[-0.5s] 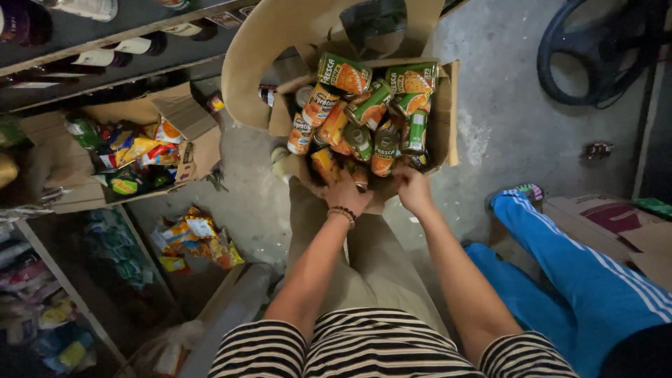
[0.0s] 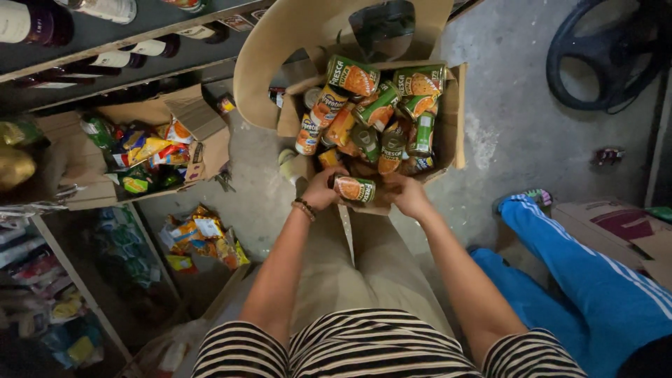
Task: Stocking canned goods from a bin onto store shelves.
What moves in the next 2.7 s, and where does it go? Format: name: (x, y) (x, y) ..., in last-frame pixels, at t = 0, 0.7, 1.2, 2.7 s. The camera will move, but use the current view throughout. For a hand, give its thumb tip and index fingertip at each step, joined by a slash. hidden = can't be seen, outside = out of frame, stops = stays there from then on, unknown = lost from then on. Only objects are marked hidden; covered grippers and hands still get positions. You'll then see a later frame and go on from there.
green and orange Fresca tuna can: (354, 189) (355, 184) (322, 177) hidden
left hand: (345, 200)/(347, 175) (347, 203)/(344, 174) (325, 200)/(307, 166) outside
right hand: (386, 196)/(386, 177) (369, 191)/(373, 167) (338, 172)/(337, 147) unknown

